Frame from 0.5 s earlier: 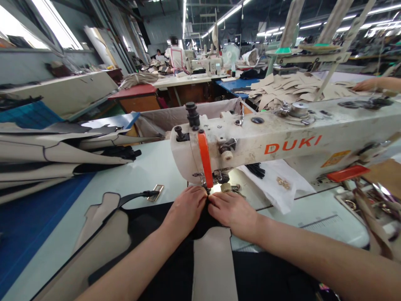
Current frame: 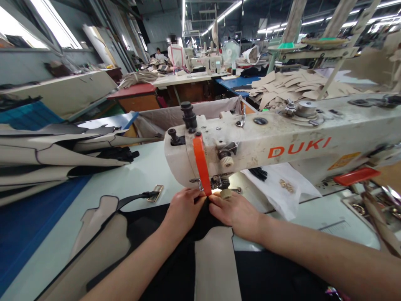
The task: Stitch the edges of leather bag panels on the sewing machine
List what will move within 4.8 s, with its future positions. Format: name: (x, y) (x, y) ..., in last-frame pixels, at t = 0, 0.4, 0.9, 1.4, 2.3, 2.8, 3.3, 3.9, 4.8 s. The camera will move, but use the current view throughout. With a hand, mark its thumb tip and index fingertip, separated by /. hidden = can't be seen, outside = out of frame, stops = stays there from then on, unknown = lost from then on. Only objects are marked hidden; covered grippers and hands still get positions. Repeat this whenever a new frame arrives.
black and beige leather bag panel: (185, 255) (185, 251) (186, 257) (183, 273) (184, 261) (185, 253) (185, 255) (169, 293) (167, 273)
left hand: (202, 196)/(206, 198) (201, 196)/(203, 198) (202, 195)/(207, 197) (205, 209)/(210, 204) (204, 206)/(208, 205) (204, 204)/(210, 200) (205, 205)/(210, 198) (194, 225)/(202, 212) (193, 212)/(198, 217)
right hand: (214, 212)/(214, 213) (215, 210)/(214, 212) (214, 212)/(213, 212) (216, 221)/(208, 217) (214, 219)/(208, 215) (213, 216)/(209, 214) (213, 216)/(210, 213) (206, 239)/(201, 232) (200, 251)/(193, 246)

